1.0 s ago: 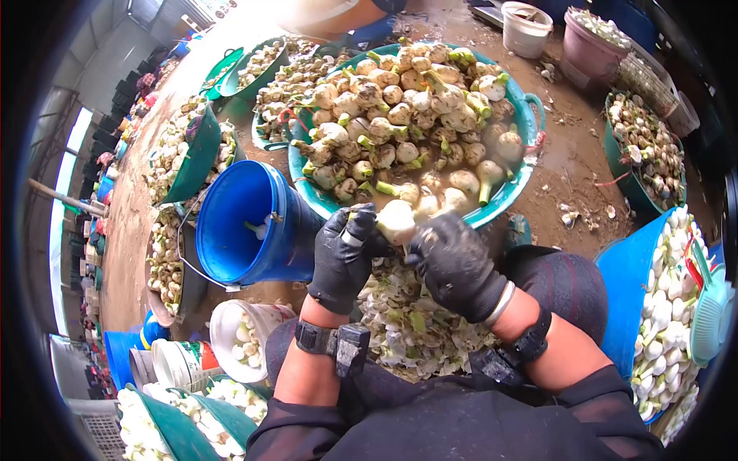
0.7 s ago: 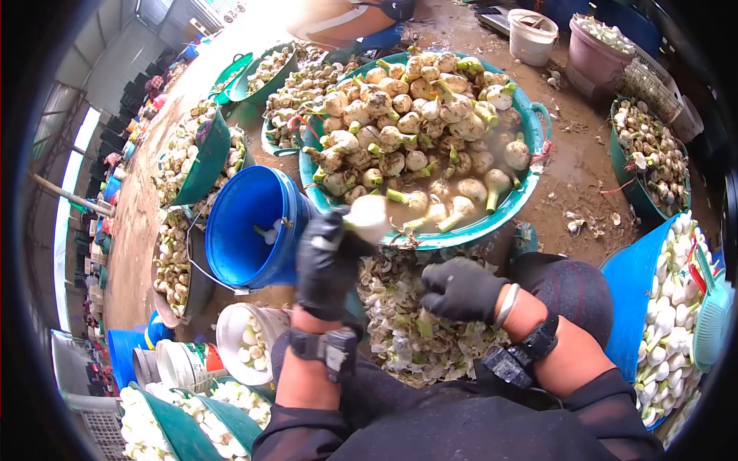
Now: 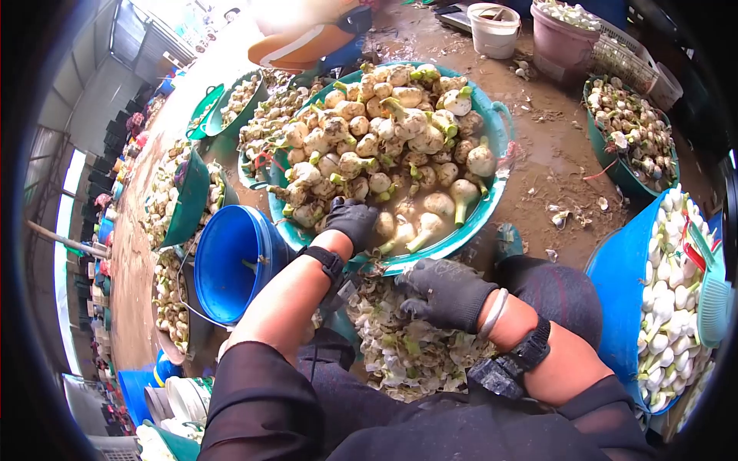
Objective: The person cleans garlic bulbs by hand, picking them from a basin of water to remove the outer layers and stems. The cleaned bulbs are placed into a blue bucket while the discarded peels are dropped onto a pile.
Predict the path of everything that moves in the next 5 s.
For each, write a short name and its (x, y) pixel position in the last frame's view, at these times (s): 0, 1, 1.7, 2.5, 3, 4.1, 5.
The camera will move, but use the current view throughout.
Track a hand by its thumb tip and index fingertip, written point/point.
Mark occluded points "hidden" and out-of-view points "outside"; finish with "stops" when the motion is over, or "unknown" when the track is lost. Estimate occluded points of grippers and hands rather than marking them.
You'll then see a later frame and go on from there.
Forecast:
garlic bulb with green stem: (384, 224) (354, 272) (370, 291) (268, 261) hidden hidden hidden
large garlic bulb with stem: hidden (348, 243) (348, 243) (348, 243) (369, 234) (375, 262) (387, 276)
left hand: (366, 236)/(375, 217) (337, 271)/(343, 254) (359, 295)/(360, 267) (250, 268)/(250, 257) (360, 244)/(372, 215) (345, 259)/(353, 254) (361, 273)/(364, 252)
right hand: (406, 306)/(406, 286) (368, 275)/(367, 245) (381, 257)/(365, 269) (393, 326)/(400, 308) (413, 245)/(417, 238) (363, 294)/(379, 233) (395, 240)/(377, 269)

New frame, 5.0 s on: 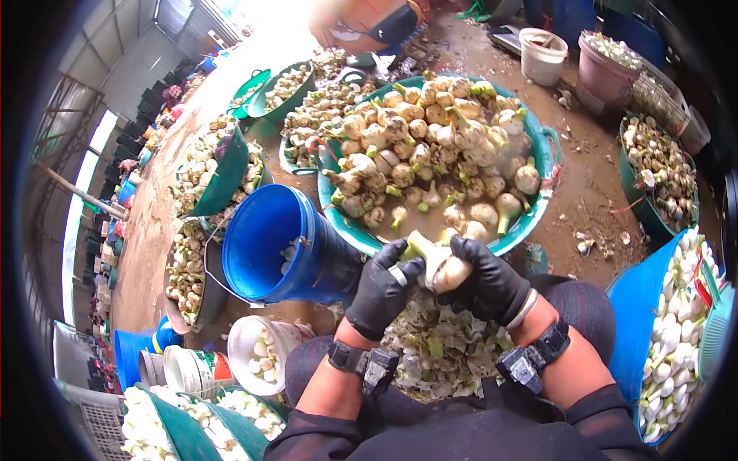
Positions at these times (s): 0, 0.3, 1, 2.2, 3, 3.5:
large garlic bulb with stem: (445, 267) (449, 250) (452, 260) (297, 262) hidden hidden
garlic bulb with green stem: (452, 235) (452, 235) (452, 235) (452, 235) (460, 248) (433, 260)
left hand: (418, 263)/(420, 244) (418, 267)/(425, 252) (400, 268)/(393, 237) (413, 243)/(408, 224) (393, 265)/(390, 252) (407, 252)/(416, 250)
right hand: (459, 235)/(435, 260) (430, 272)/(451, 229) (459, 263)/(433, 253) (505, 206)/(502, 198) (451, 272)/(456, 231) (423, 285)/(434, 234)

